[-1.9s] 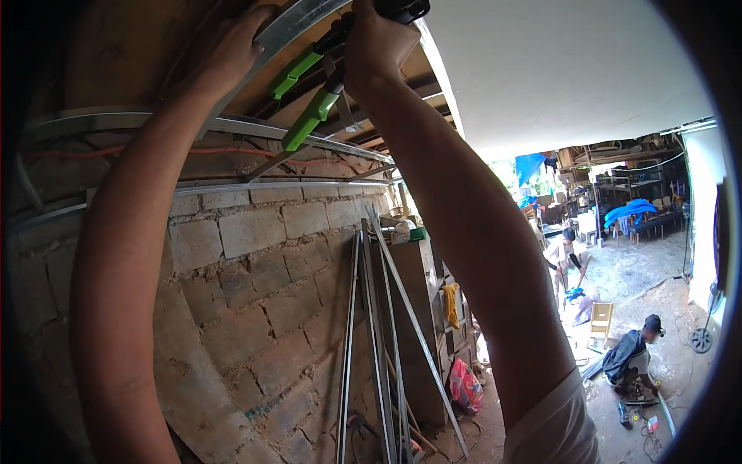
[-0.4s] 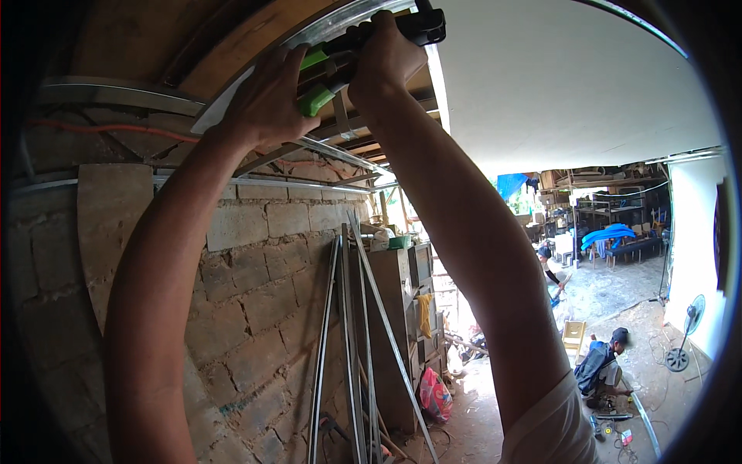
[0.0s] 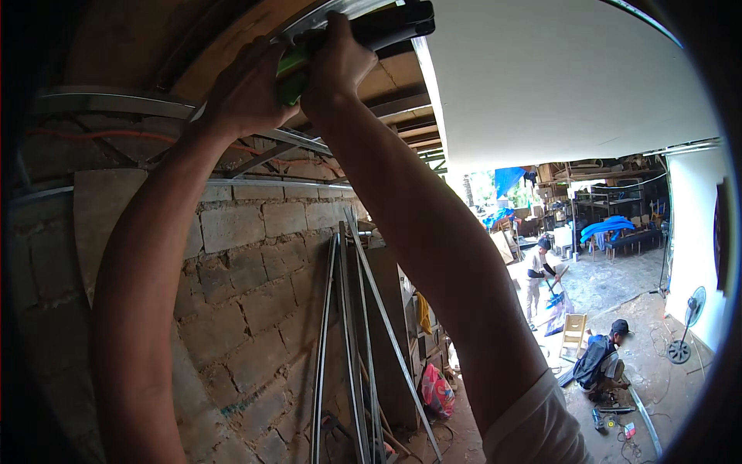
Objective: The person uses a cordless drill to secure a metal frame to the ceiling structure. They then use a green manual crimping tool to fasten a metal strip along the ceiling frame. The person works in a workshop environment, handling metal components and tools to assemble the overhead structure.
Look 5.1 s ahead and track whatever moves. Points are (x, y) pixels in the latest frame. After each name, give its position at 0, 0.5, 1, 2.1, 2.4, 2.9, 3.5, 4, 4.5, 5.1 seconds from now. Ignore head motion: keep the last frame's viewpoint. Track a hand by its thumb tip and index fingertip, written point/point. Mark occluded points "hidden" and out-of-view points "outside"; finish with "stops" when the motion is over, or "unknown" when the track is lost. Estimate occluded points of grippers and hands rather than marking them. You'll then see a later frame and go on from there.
green-handled black crimping tool: (359, 35) (367, 35) (342, 58) (343, 44) (345, 45) (333, 64) (339, 60) (329, 51) (323, 70) hidden
left hand: (298, 95)/(289, 43) (297, 91)/(295, 65) (269, 55)/(268, 47) (266, 97)/(269, 56) (285, 88)/(284, 67) (260, 48)/(252, 39) (272, 56)/(256, 55) (278, 119)/(274, 38) (241, 111)/(248, 67) outside
right hand: (333, 16)/(330, 21) (346, 5)/(327, 27) (340, 30)/(335, 46) (355, 1)/(344, 18) (354, 2)/(345, 16) (345, 30)/(328, 49) (351, 29)/(332, 30) (346, 11)/(335, 19) (335, 35)/(320, 45) (417, 441)/(417, 431)

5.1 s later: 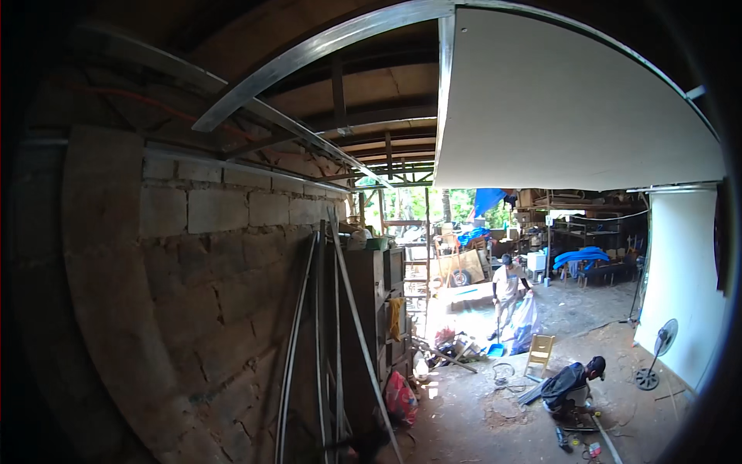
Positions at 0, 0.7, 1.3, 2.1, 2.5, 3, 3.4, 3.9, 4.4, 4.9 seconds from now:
short silver metal strip: (319, 46) (319, 46) (327, 48) (335, 21) (356, 22) (352, 23) (372, 13) (384, 11) (365, 17) (351, 35)
left hand: outside outside outside outside outside outside outside outside outside (114, 251)/(106, 238)
right hand: (393, 440)/(393, 430) outside (332, 81)/(288, 62) (329, 29)/(293, 13) (276, 56)/(243, 44) (244, 75)/(223, 50) (254, 66)/(231, 44) (258, 58)/(230, 36) (244, 67)/(208, 42) (239, 76)/(204, 54)

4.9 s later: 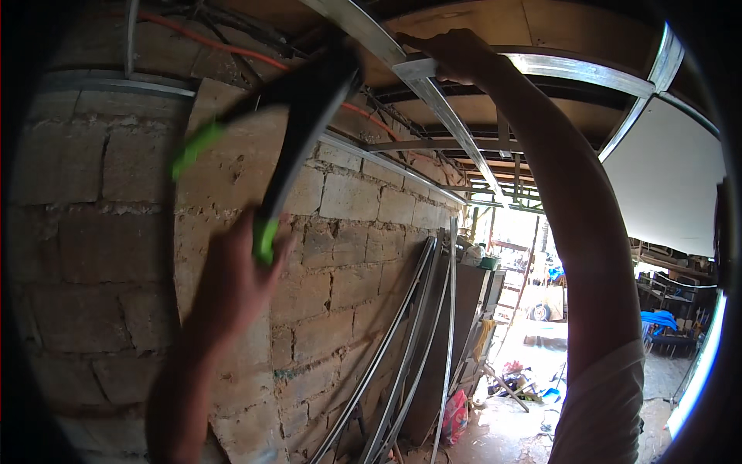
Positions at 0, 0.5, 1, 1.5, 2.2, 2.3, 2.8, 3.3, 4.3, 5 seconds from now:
green-handled black crimping tool: (296, 116) hidden hidden hidden hidden hidden hidden hidden hidden (381, 142)
short silver metal strip: (533, 64) (521, 61) (533, 60) (533, 75) (530, 60) (532, 62) (534, 59) (536, 58) (549, 60) (547, 60)
left hand: (291, 243)/(281, 224) outside outside outside outside outside (354, 0)/outside outside (347, 1)/outside (341, 228)/(313, 208)
right hand: (437, 77)/(398, 40) (423, 66)/(386, 30) (437, 72)/(399, 34) (451, 83)/(443, 64) (443, 70)/(433, 47) (443, 69)/(435, 50) (445, 77)/(440, 53) (448, 75)/(450, 49) (478, 72)/(487, 47) (472, 68)/(487, 47)

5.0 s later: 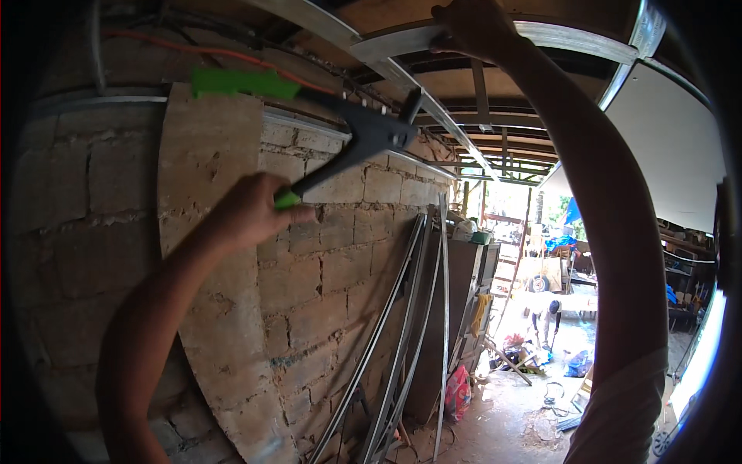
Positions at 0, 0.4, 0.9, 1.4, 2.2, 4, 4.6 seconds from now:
green-handled black crimping tool: (348, 130) (356, 158) (384, 87) (397, 67) (383, 103) outside outside
short silver metal strip: (522, 31) (517, 32) (525, 29) (546, 26) (537, 30) hidden hidden
left hand: (314, 217)/(288, 199) (336, 223)/(320, 220) (390, 143)/(371, 156) (397, 139)/(381, 149) (381, 151)/(364, 163) outside outside
right hand: (442, 46)/(457, 23) (447, 44)/(465, 20) (443, 46)/(459, 24) (447, 43)/(459, 21) (439, 48)/(451, 19) outside outside

